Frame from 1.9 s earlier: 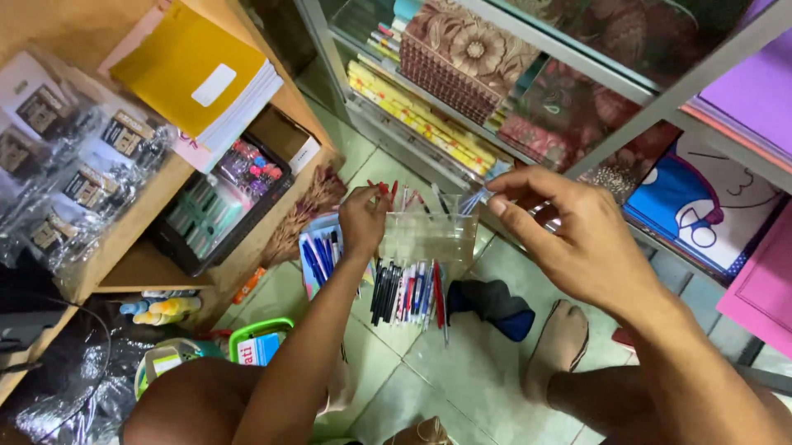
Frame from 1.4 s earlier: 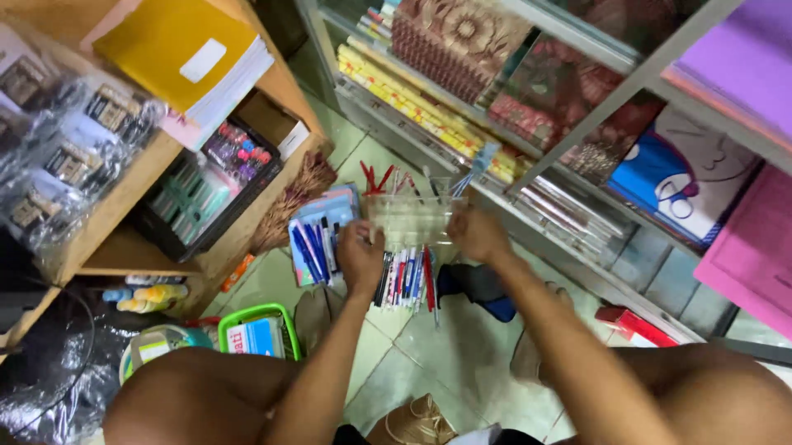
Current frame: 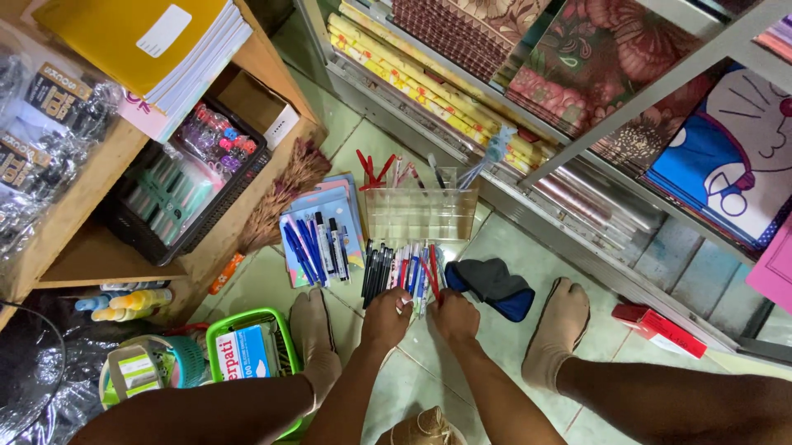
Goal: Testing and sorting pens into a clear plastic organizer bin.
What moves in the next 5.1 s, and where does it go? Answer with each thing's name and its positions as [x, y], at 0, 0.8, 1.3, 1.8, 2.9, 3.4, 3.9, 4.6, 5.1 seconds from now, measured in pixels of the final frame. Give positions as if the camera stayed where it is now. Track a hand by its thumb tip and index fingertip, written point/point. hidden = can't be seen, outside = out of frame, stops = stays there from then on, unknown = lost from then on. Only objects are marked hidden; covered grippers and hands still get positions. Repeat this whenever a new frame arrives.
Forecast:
thin pen ink refill: hidden hidden hidden hidden [503, 180] [500, 173] [526, 94] [513, 101] [511, 102]
left hand: [409, 305]/[407, 299] [462, 233]/[487, 205] [481, 229]/[481, 199] [468, 202]/[466, 171] [467, 201]/[461, 172] [448, 196]/[442, 175] [329, 110]/[345, 98] [297, 92]/[318, 80] [378, 145]/[388, 109]
right hand: [434, 304]/[442, 299] [513, 201]/[514, 204] [536, 182]/[535, 242] [516, 180]/[510, 181] [526, 191]/[509, 183] [527, 178]/[513, 174] [646, 103]/[626, 112] [632, 113]/[613, 121] [630, 114]/[612, 119]

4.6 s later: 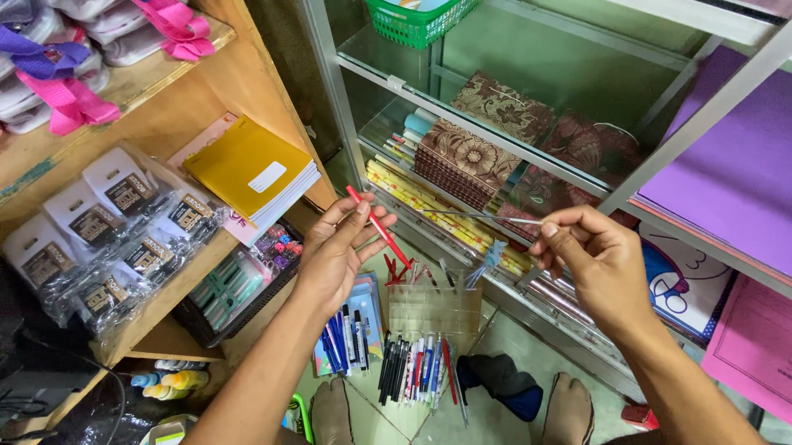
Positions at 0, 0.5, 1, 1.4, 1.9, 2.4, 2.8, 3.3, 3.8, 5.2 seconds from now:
red pen: [377, 226] [380, 238] [379, 236] [418, 266] [412, 264] [433, 272] [431, 274] [436, 277] [432, 267] [464, 239]
thin pen ink refill: [483, 216] [481, 217] [485, 228] [474, 264] [470, 257] hidden hidden hidden hidden hidden
left hand: [361, 208]/[371, 201] [406, 239]/[412, 220] [402, 234]/[409, 218] [448, 274]/[450, 258] [448, 269]/[444, 256] [458, 278]/[455, 267] [457, 281]/[459, 265] [465, 288]/[467, 274] [459, 282]/[462, 264] [432, 261]/[433, 245]
right hand: [547, 226]/[539, 230] [546, 227]/[539, 229] [545, 235]/[539, 235] [491, 270]/[485, 262] [490, 267]/[492, 258] [474, 280]/[472, 272] [475, 276]/[477, 280] [482, 261]/[494, 298] [481, 262]/[488, 294] [514, 228]/[515, 248]

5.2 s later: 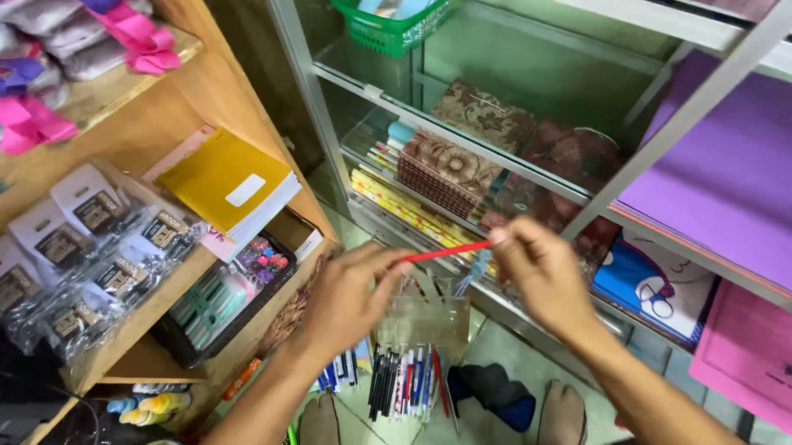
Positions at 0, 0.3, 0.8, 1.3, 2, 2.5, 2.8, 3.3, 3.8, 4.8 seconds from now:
red pen: [443, 252] [453, 224] [372, 237] [365, 245] [372, 275] [372, 275] [372, 275] hidden hidden hidden
red pen with cap: [442, 383] [442, 383] [442, 383] [442, 383] [442, 383] [442, 383] [426, 362] [413, 263] [390, 288] [406, 264]
red pen cap: hidden hidden hidden hidden hidden hidden hidden [397, 229] [394, 237] [447, 254]
left hand: [412, 276]/[414, 259] [390, 268]/[395, 255] [356, 233]/[372, 231] [361, 239]/[363, 240] [377, 271]/[357, 245] [403, 387]/[400, 384] [401, 388]/[398, 387] [392, 251]/[381, 230] [384, 261]/[401, 248] [428, 266]/[442, 253]
right hand: [493, 240]/[495, 260] [513, 220]/[502, 247] [422, 240]/[420, 271] [423, 271]/[427, 257] [454, 298]/[452, 281] [435, 378]/[441, 376] [435, 384]/[440, 386] [428, 284]/[434, 277] [408, 339]/[408, 344] [461, 276]/[462, 252]

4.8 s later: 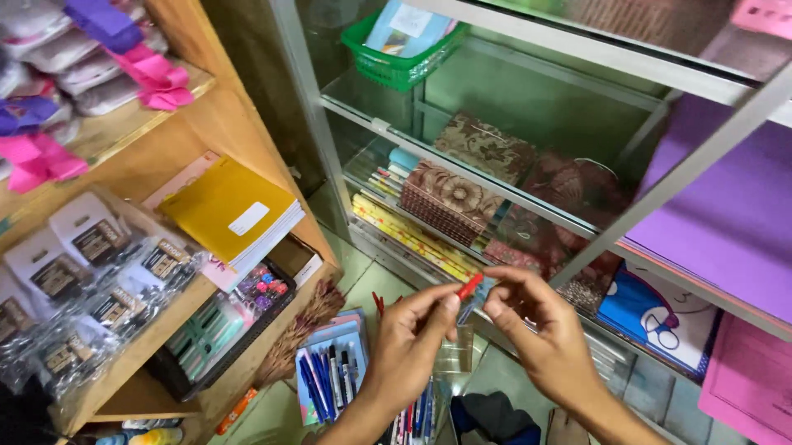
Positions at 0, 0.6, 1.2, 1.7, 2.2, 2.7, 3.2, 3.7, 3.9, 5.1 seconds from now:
red pen with cap: [445, 309] [463, 335] [431, 336] [414, 333] [405, 326] [412, 329] [413, 332] [358, 301] [368, 312] [364, 309]
thin pen ink refill: hidden hidden hidden hidden [460, 300] [465, 302] [470, 313] [486, 277] stops
red pen cap: [470, 287] [513, 293] [497, 314] [494, 321] [507, 312] [514, 313] [511, 316] [585, 284] stops
left hand: [452, 299]/[464, 284] [451, 312]/[472, 315] [453, 329]/[454, 311] [448, 324]/[447, 305] [441, 317]/[443, 302] [444, 317]/[450, 300] [450, 327]/[447, 299] [392, 292]/[391, 278] [356, 271]/[371, 261] [401, 293]/[397, 277]
right hand: [485, 310]/[485, 284] [523, 281]/[509, 271] [468, 304]/[471, 329] [460, 314]/[461, 325] [471, 307]/[472, 301] [481, 302]/[481, 306] [480, 319]/[477, 317] [551, 278]/[548, 279] stops

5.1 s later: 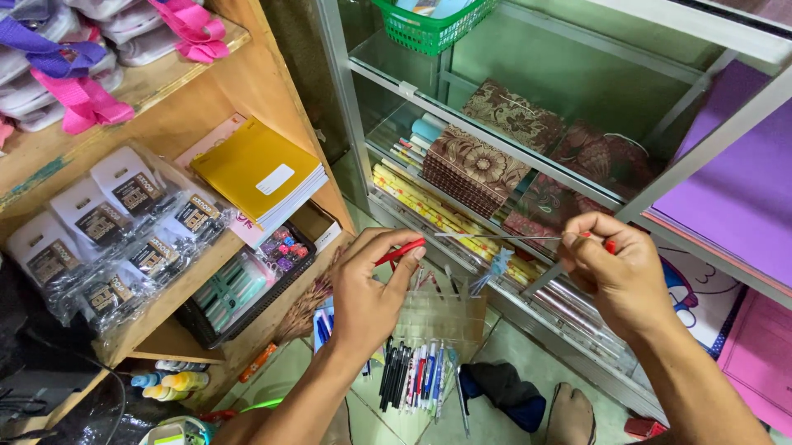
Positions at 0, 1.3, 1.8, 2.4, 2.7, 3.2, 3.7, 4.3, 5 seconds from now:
red pen with cap: [389, 256] [433, 292] [435, 287] [432, 285] [434, 286] [415, 246] [425, 246] [435, 235] [432, 241]
red pen cap: [610, 246] [523, 288] [522, 282] [518, 286] [518, 284] hidden hidden [516, 284] [517, 294]
left hand: [419, 252]/[415, 236] [471, 294]/[472, 275] [467, 286]/[464, 271] [461, 287]/[463, 266] [462, 289]/[464, 270] [382, 229]/[393, 225] [407, 237]/[405, 238] [438, 247]/[442, 238] [452, 256]/[452, 266]
right hand: [571, 241]/[568, 243] [481, 285]/[482, 291] [485, 272]/[486, 282] [479, 277]/[484, 281] [481, 275]/[485, 287] [479, 269]/[467, 295] [476, 268]/[476, 285] [474, 274]/[482, 281] [479, 284]/[494, 285]

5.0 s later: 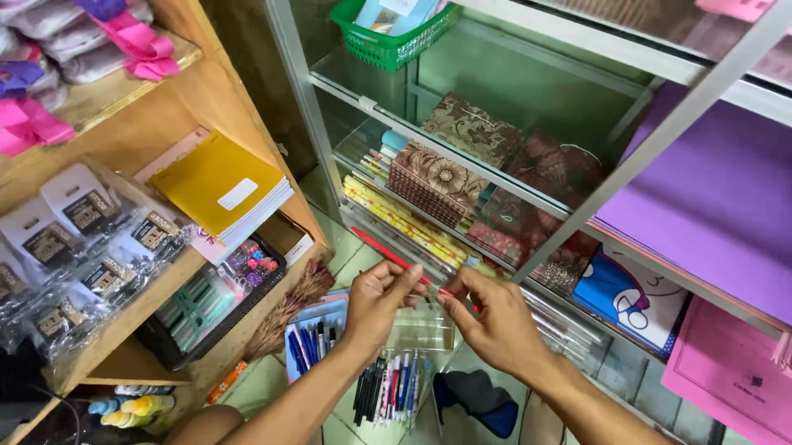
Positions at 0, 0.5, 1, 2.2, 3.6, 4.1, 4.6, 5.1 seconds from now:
red pen with cap: [396, 258] [385, 265] [375, 266] [346, 284] [364, 284] [365, 286] [374, 293] [372, 285]
red pen cap: [478, 308] [492, 307] [468, 311] [459, 315] hidden hidden hidden [455, 316]
left hand: [417, 272]/[419, 281] [403, 276]/[411, 272] [401, 284]/[412, 282] [368, 293]/[383, 288] [389, 297]/[392, 285] [395, 304]/[396, 285] stops
right hand: [440, 300]/[456, 299] [455, 295]/[459, 298] [430, 298]/[425, 309] [421, 297]/[416, 302] [420, 305]/[416, 319] [424, 296]/[417, 332] [427, 296]/[417, 320] [419, 303]/[417, 311]

